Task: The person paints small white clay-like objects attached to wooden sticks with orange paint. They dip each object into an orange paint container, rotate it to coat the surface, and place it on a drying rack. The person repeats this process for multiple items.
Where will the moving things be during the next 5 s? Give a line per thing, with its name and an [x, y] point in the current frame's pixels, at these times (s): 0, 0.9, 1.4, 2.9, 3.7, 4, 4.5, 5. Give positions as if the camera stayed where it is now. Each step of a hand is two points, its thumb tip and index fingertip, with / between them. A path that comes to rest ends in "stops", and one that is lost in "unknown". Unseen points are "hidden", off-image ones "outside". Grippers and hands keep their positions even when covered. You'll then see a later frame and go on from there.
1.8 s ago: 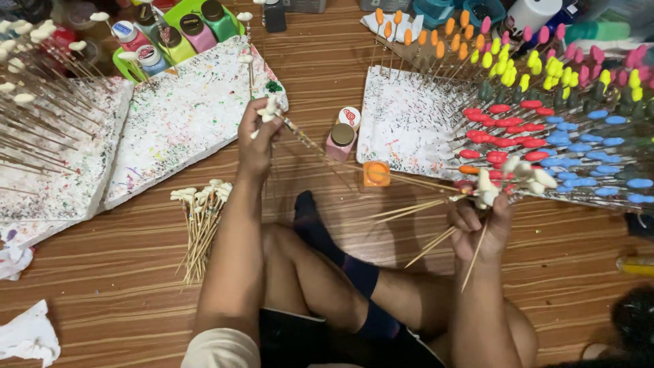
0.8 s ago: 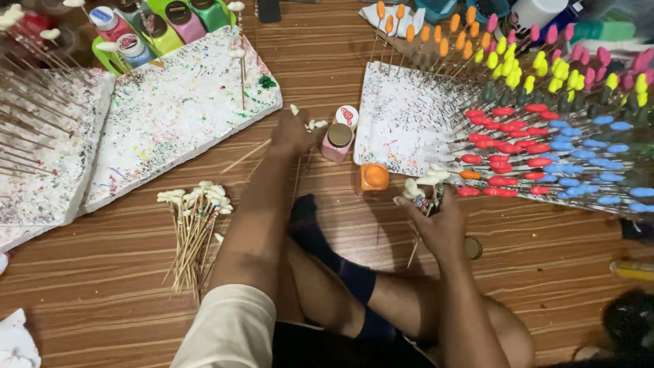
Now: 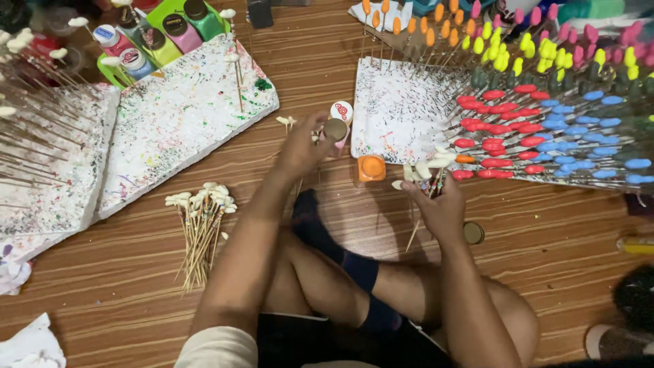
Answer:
large bunch of white-tipped sticks: [431, 179] [413, 194] [412, 192] hidden [407, 185] stops
wooden stick with white clay piece: hidden [362, 158] [382, 167] [403, 186] [404, 201] [403, 201] [394, 196] [394, 199]
wooden stick with white clay piece: hidden hidden hidden [423, 180] [425, 206] [426, 208] [423, 216] [421, 217]
left hand: [332, 144]/[327, 116] [373, 170]/[369, 170] [394, 181]/[389, 177] [398, 194]/[400, 182] [405, 212]/[405, 193] [402, 215]/[400, 195] [409, 215]/[411, 184] [413, 218]/[415, 189]
right hand: [403, 185]/[422, 177] [409, 201]/[416, 196] [415, 203]/[417, 180] [418, 196]/[425, 184] [428, 199]/[426, 177] [430, 198]/[430, 178] [423, 209]/[421, 188] [424, 210]/[426, 193]

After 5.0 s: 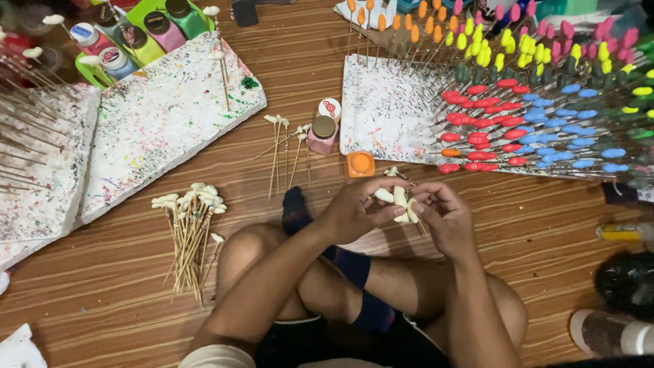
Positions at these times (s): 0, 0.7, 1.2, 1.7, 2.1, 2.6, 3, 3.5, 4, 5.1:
wooden stick with white clay piece: [385, 195] [367, 185] [363, 192] [370, 207] [369, 207] [373, 204] [380, 193] [376, 195] [375, 185] [390, 187]
wooden stick with white clay piece: [413, 212] [446, 210] [461, 202] [436, 201] [405, 205] [395, 207] [414, 213] [401, 212] [404, 206] [393, 208]
left hand: [405, 212]/[406, 184] [382, 202]/[389, 167] [365, 205]/[371, 176] [374, 216]/[378, 202] [367, 212]/[374, 201] [391, 210]/[400, 192] [381, 199]/[388, 190] [378, 200]/[380, 188] [378, 203]/[384, 180] [398, 195]/[398, 171]
right hand: [416, 205]/[417, 188] [450, 204]/[440, 192] [471, 193]/[465, 182] [429, 198]/[430, 188] [391, 209]/[399, 199] [398, 217]/[399, 198] [411, 219]/[414, 203] [396, 228]/[396, 221] [415, 216]/[408, 208] [391, 209]/[392, 201]

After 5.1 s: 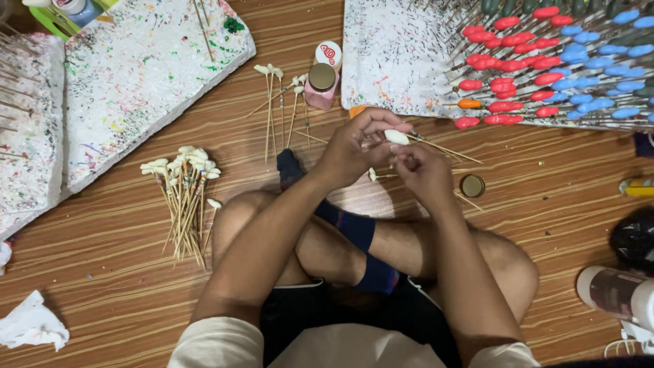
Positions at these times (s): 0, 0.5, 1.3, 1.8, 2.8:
wooden stick with white clay piece: [393, 139] [398, 149] [407, 164] stops
left hand: [403, 149]/[403, 121] [407, 163]/[414, 125] [404, 151]/[408, 138] stops
right hand: [395, 163]/[397, 154] [420, 147]/[418, 137] [411, 150]/[416, 142] stops

